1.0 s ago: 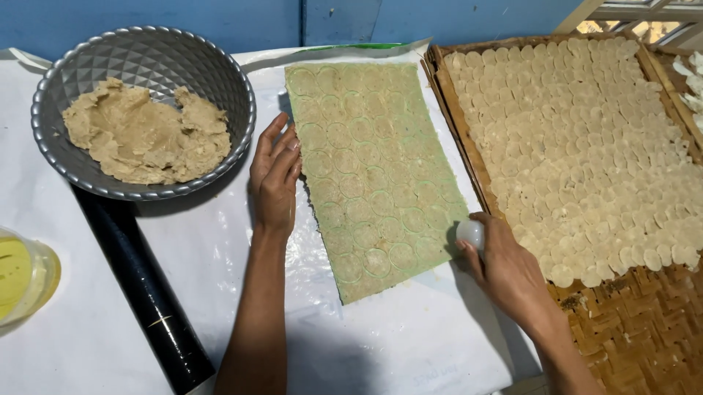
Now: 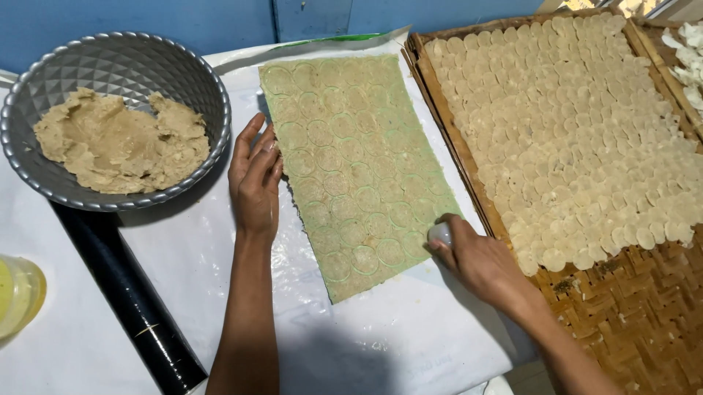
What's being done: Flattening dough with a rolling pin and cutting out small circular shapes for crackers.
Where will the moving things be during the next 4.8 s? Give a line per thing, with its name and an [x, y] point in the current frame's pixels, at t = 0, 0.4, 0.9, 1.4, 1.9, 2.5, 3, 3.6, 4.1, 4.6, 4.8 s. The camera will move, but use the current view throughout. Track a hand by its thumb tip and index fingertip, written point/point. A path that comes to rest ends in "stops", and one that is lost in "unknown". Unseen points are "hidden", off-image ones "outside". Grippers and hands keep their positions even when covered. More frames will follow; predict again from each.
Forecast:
green mat with flattened dough: [354, 171] [354, 171] [354, 171] [373, 199] [369, 233] [363, 263] [375, 262] [384, 265] [379, 246] stops
small white round cutter: [440, 235] [472, 229] [473, 250] [482, 249] [459, 191] [422, 147] stops
left hand: [274, 141]/[262, 110] [276, 141]/[264, 108] [269, 153]/[281, 134] [279, 156]/[285, 131] [257, 220]/[274, 208] [243, 305]/[241, 264] [282, 295]/[278, 250] [252, 328]/[297, 287] [243, 342]/[203, 298] outside/[232, 369] outside/[237, 370]
right hand: [435, 239]/[447, 224] [470, 241]/[478, 215] [464, 257]/[488, 232] [478, 255]/[498, 235] [457, 207]/[475, 180] [432, 204]/[443, 161] [436, 354]/[433, 321] [300, 317]/[289, 292] [292, 263]/[278, 241] [264, 259]/[261, 248] [264, 253]/[269, 248]

